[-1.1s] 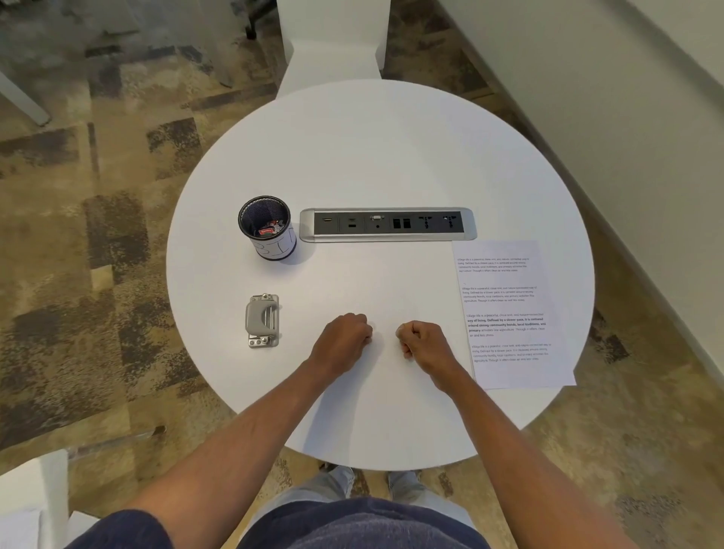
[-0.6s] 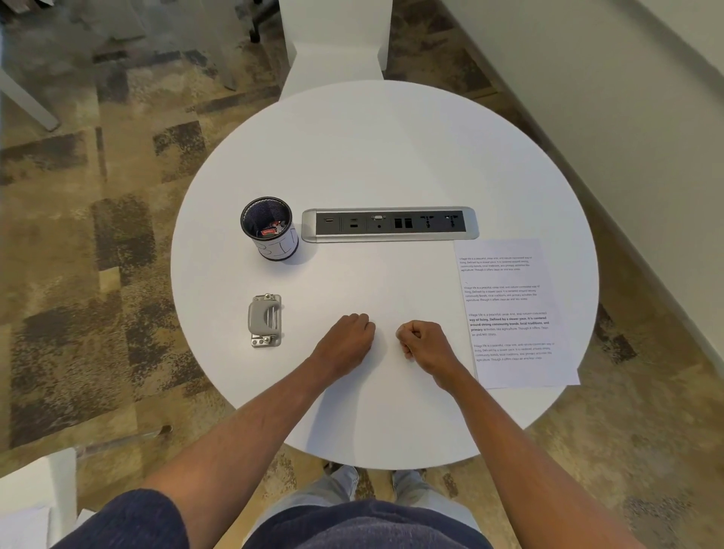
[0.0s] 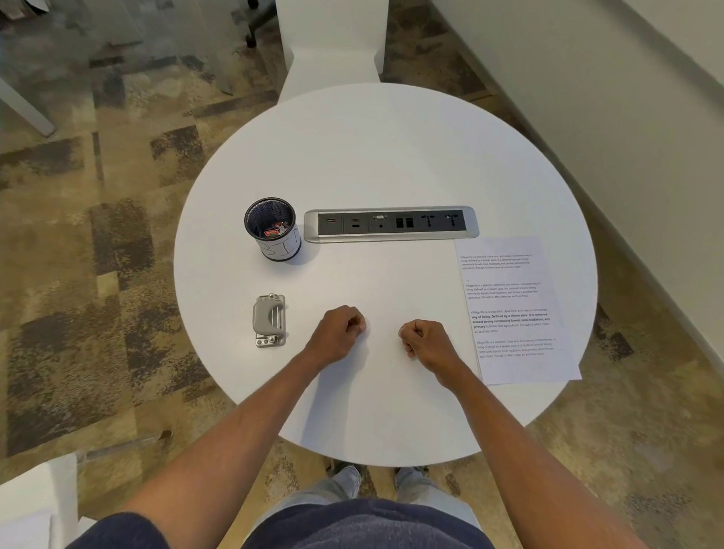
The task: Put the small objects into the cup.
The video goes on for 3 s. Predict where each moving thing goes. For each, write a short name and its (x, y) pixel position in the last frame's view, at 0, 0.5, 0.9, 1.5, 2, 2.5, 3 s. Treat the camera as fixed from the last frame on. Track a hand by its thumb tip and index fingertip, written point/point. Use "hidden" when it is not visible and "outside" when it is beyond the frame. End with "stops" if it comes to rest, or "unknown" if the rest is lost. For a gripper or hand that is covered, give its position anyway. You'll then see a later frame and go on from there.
small white paper clip: hidden hidden hidden hidden hidden (238, 192) (258, 199)
left hand: (355, 328)/(359, 331) (363, 329)/(363, 334) (363, 331)/(362, 338) (355, 322)/(352, 330) (253, 212)/(261, 217) (244, 201)/(251, 200) (261, 211)/(259, 195)
right hand: (403, 334)/(404, 342) (402, 335)/(402, 345) (402, 336)/(402, 343) (400, 329)/(399, 336) (311, 225)/(312, 232) (277, 200)/(276, 207) (284, 206)/(279, 208)

